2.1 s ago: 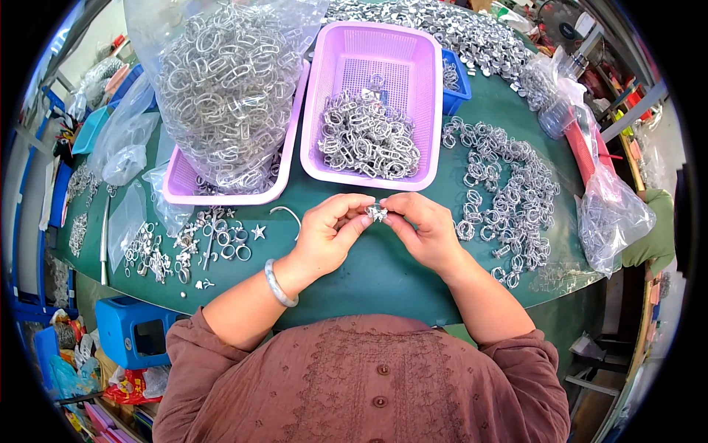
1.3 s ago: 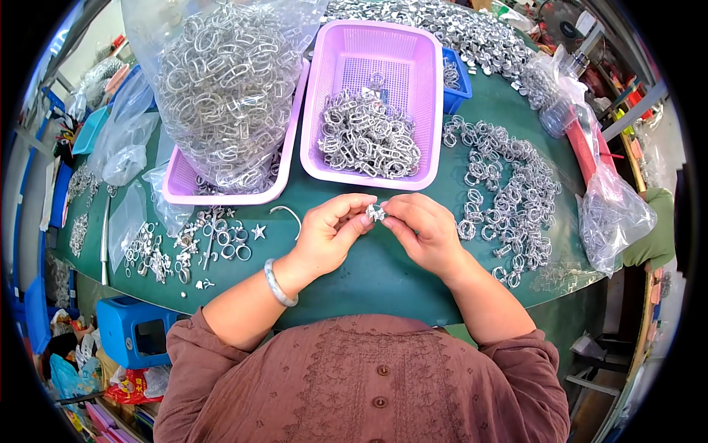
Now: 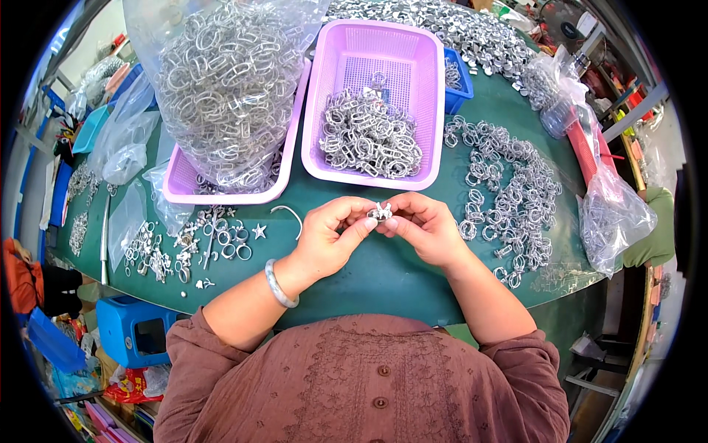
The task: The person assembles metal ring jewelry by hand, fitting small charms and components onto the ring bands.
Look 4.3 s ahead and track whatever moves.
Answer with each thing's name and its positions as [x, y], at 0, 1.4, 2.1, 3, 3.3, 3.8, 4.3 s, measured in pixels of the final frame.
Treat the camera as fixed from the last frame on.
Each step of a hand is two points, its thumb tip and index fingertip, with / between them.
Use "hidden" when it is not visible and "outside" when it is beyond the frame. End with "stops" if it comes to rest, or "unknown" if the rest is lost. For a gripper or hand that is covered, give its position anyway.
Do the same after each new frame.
left hand: [375, 224]/[378, 209] [366, 219]/[371, 195] [354, 223]/[359, 202] [365, 223]/[370, 212] [363, 229]/[367, 219] [367, 235]/[374, 223] [373, 239]/[379, 227]
right hand: [389, 221]/[382, 212] [387, 223]/[395, 189] [546, 176]/[551, 170] [626, 210]/[625, 213] [620, 231]/[618, 226] [553, 219]/[555, 206] [538, 215]/[540, 207]

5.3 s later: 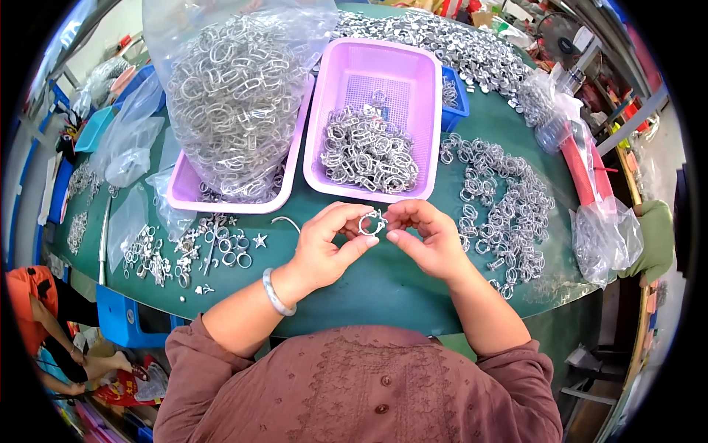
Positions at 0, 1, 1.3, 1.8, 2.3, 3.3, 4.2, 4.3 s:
right hand: [390, 236]/[390, 207] [387, 236]/[380, 215] [387, 240]/[390, 216] [380, 241]/[390, 222] [381, 239]/[393, 222] [388, 233]/[392, 225] stops

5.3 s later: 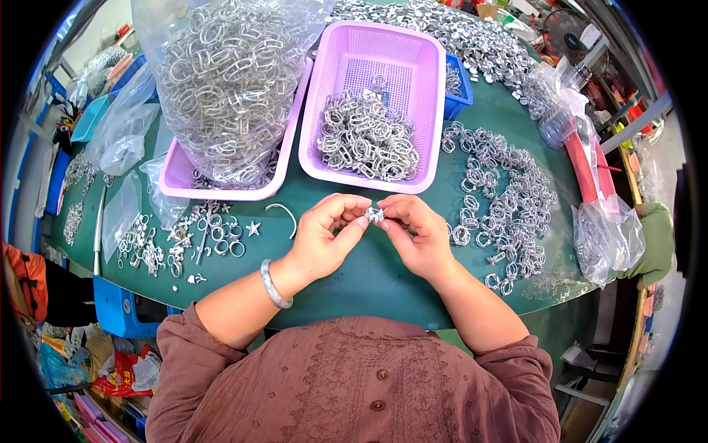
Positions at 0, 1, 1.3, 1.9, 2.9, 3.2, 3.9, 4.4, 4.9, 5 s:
left hand: [361, 220]/[369, 203] [366, 227]/[373, 211] [366, 226]/[374, 210] [365, 224]/[371, 210] [367, 229]/[370, 199] [370, 234]/[370, 207] unknown
right hand: [385, 224]/[386, 213] [393, 218]/[390, 207] [396, 214]/[390, 207] [392, 215]/[388, 210] [387, 224]/[391, 210] [383, 227]/[387, 210] [382, 229]/[385, 206] [382, 229]/[384, 209] [387, 223]/[386, 207] [387, 222]/[386, 208]

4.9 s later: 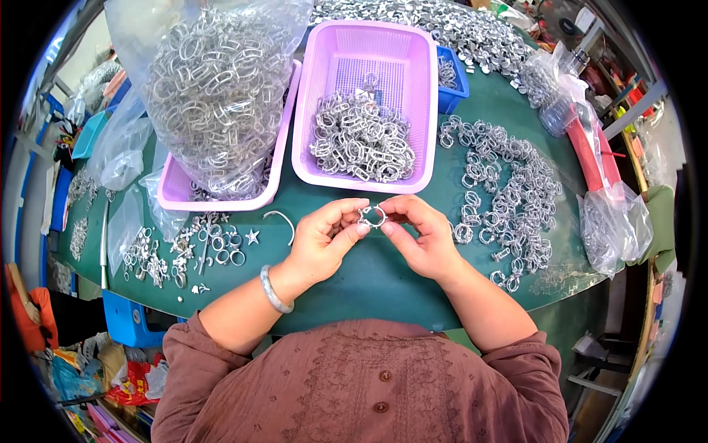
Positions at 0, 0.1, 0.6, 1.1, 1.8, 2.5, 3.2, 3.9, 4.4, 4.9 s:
silver metal ring with charm: [373, 217] [373, 218] [376, 225] [374, 224] [376, 222] [381, 218] [371, 243] [367, 257] stops
left hand: [362, 230]/[366, 202] [363, 232]/[367, 203] [367, 239]/[375, 212] [365, 236]/[372, 208] [358, 232]/[371, 206] [364, 217]/[373, 207] [353, 246]/[362, 232] [356, 257]/[361, 250] [357, 256]/[361, 246] [356, 252]/[362, 243]
right hand: [385, 226]/[383, 209] [386, 224]/[384, 211] [390, 224]/[386, 215] [388, 225]/[385, 214] [388, 219]/[387, 212] [394, 211]/[387, 205] [383, 238]/[375, 227] [378, 258]/[374, 249] [381, 258]/[376, 250] [385, 255]/[380, 247]

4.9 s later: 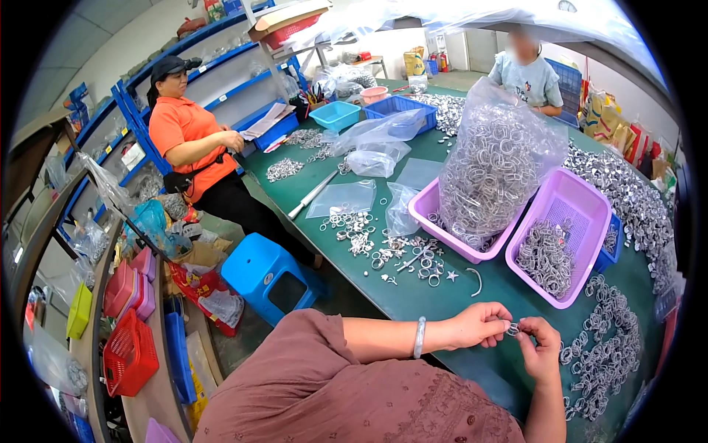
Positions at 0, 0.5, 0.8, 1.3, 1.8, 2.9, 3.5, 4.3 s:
silver metal ring with charm: [512, 329] [512, 328] [513, 327] [520, 318] [521, 315] [527, 310] stops
left hand: [507, 322]/[511, 322] [507, 324]/[504, 332] [508, 323]/[504, 331] [510, 322]/[519, 310] [510, 320]/[524, 303] [517, 313]/[530, 299] stops

